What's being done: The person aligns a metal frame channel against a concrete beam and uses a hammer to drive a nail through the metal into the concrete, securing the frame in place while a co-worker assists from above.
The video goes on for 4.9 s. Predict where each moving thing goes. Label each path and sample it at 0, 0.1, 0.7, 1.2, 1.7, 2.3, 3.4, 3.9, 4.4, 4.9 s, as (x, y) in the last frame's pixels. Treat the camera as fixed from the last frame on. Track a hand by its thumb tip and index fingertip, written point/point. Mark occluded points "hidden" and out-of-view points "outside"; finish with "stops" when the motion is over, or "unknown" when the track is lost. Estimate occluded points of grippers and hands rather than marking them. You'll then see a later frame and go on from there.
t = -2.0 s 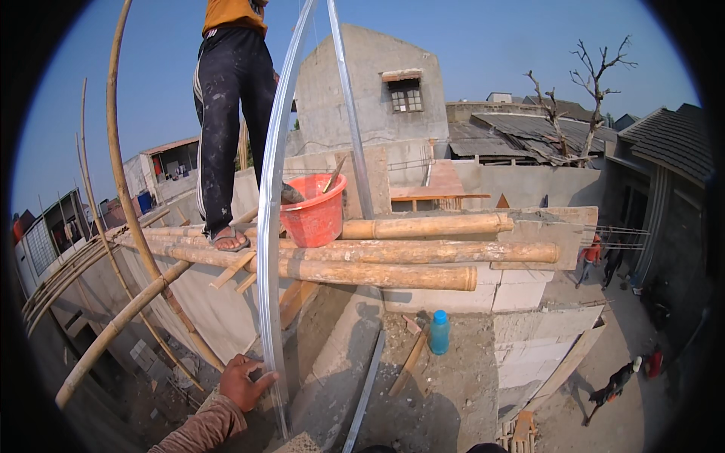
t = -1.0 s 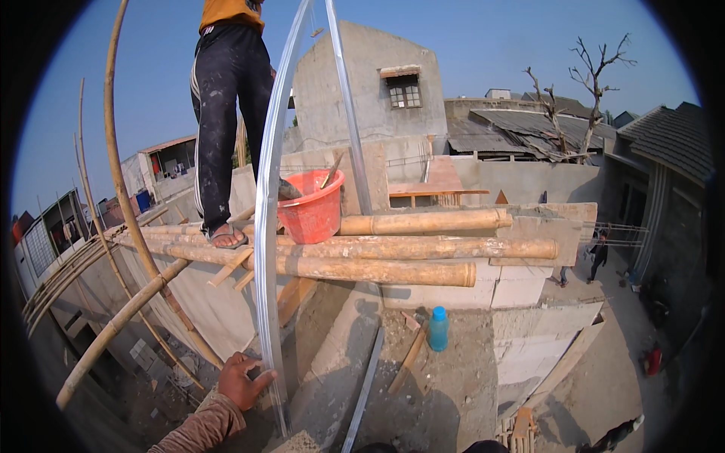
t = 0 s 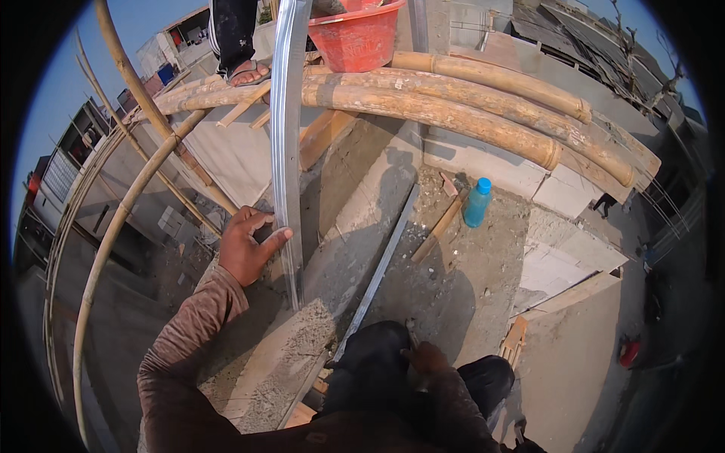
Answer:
claw hammer: (411, 332) (413, 340) (413, 322) (414, 321) (418, 322) (416, 321) (425, 328) (426, 331) hidden hidden
steel nail: hidden hidden hidden hidden (349, 393) (349, 343) (349, 345) (265, 343) (158, 324) (159, 327)
left hand: (286, 236)/(274, 223) (287, 236)/(273, 222) (286, 236)/(272, 222) (254, 219)/(255, 202) (351, 370)/(361, 369) (345, 326)/(358, 319) (360, 343)/(359, 348) (309, 336)/(312, 333) (161, 329)/(169, 326) (164, 328)/(173, 328)
right hand: (401, 353)/(419, 353) (405, 352)/(423, 354) (402, 333)/(417, 337) (403, 340)/(407, 342) (405, 338)/(410, 341) (406, 344)/(411, 342) (408, 340)/(416, 344) (409, 350)/(418, 354) (328, 251)/(337, 248) (290, 236)/(306, 234)

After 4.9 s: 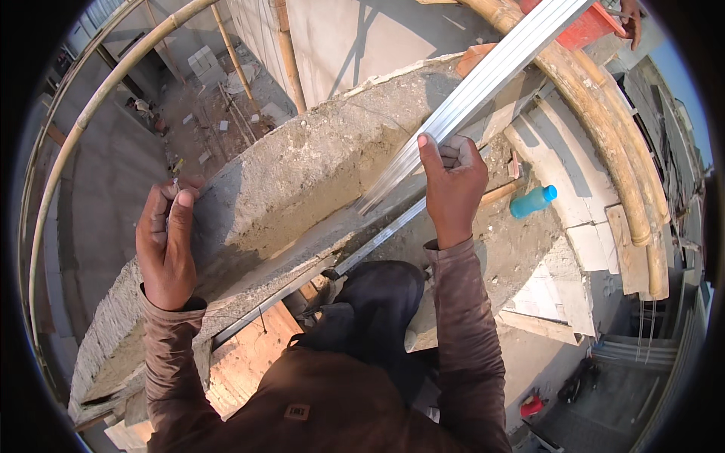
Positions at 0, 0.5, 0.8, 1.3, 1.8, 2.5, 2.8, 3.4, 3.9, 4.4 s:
long narrow metal batten: (272, 300) (272, 300) (272, 300) (284, 296) (317, 272) (330, 283) (327, 285) (296, 288) (307, 286) (349, 260)
steel nail: (176, 186) (176, 185) (176, 184) (177, 183) (186, 181) (186, 174) (189, 174) (192, 189) stops
left hand: (184, 190)/(196, 191) (194, 184)/(202, 186) (190, 179)/(193, 185) (186, 188)/(191, 195) (180, 198)/(190, 197) (190, 197)/(195, 195) (195, 191)/(200, 190) (196, 196)/(200, 203) stops
right hand: (424, 138)/(434, 144) (422, 251)/(424, 258) (364, 259)/(363, 266) (318, 269)/(319, 277) (330, 269)/(333, 262) (395, 239)/(386, 247) (406, 234)/(393, 241) (325, 271)/(321, 280) (340, 252)/(337, 260) (351, 248)/(349, 256)

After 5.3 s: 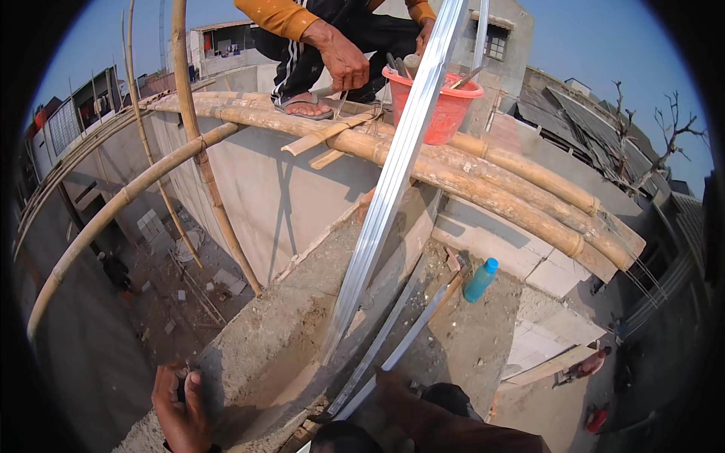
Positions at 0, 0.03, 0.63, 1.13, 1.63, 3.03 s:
long narrow metal batten: (383, 369) (382, 372) (383, 383) (382, 388) (427, 361) (591, 410)
left hand: (194, 374)/(194, 381) (193, 375)/(194, 382) (189, 375)/(190, 378) (190, 372)/(187, 369) (190, 365)/(186, 369) (210, 385)/(202, 383)
right hand: (375, 368)/(382, 373) (373, 370)/(381, 374) (389, 360)/(393, 367) (410, 339)/(410, 347) (477, 288)/(477, 295) (618, 376)/(613, 383)

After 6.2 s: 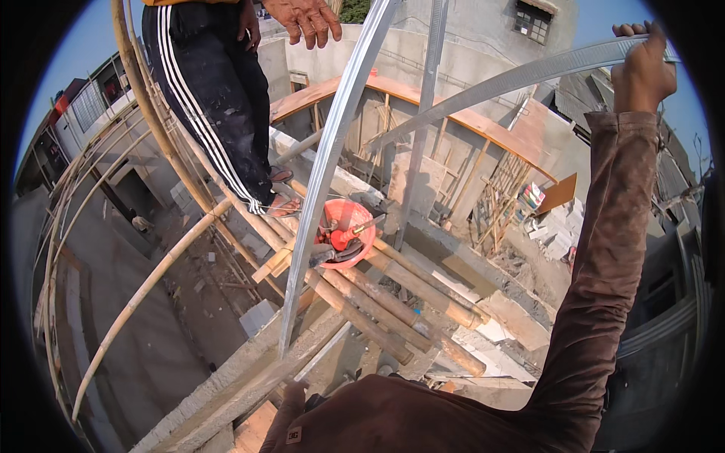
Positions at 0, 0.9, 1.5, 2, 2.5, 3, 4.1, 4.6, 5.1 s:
claw hammer: (341, 384) (341, 384) (341, 384) (341, 384) (341, 384) (341, 384) (337, 403) (348, 389) (399, 376)
long narrow metal batten: hidden (415, 79) (448, 63) stops
left hand: (305, 388)/(309, 386) (319, 427)/(322, 422) (321, 420)/(322, 414) (318, 416)/(318, 411) (323, 403)/(325, 401) (316, 420)/(320, 421) (338, 421)/(343, 421) (329, 408)/(333, 409) (325, 374)/(328, 376)

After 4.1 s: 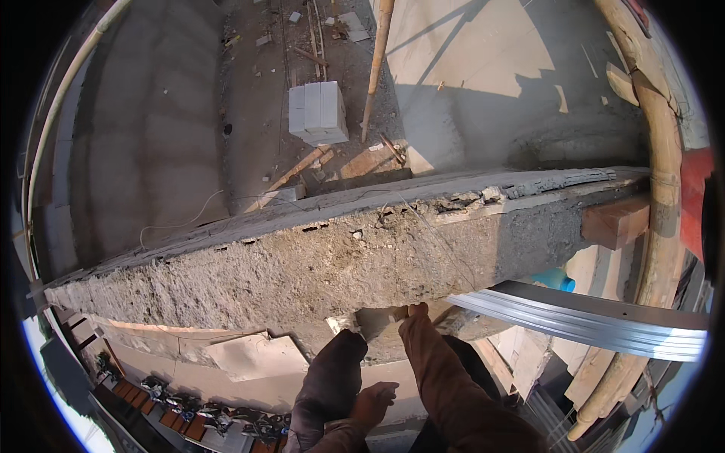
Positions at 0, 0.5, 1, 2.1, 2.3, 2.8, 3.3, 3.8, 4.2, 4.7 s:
claw hammer: (383, 316) (470, 383) (580, 451) outside outside (630, 440) (647, 413) stops
left hand: (392, 391)/(395, 386) (406, 384)/(407, 381) (510, 407)/(500, 397) unknown
right hand: (413, 286)/(408, 295) (453, 396)/(456, 391) outside/(554, 445) outside outside outside (616, 432)/(617, 423) (613, 430)/(615, 419) (614, 432)/(613, 420) (618, 430)/(619, 420)

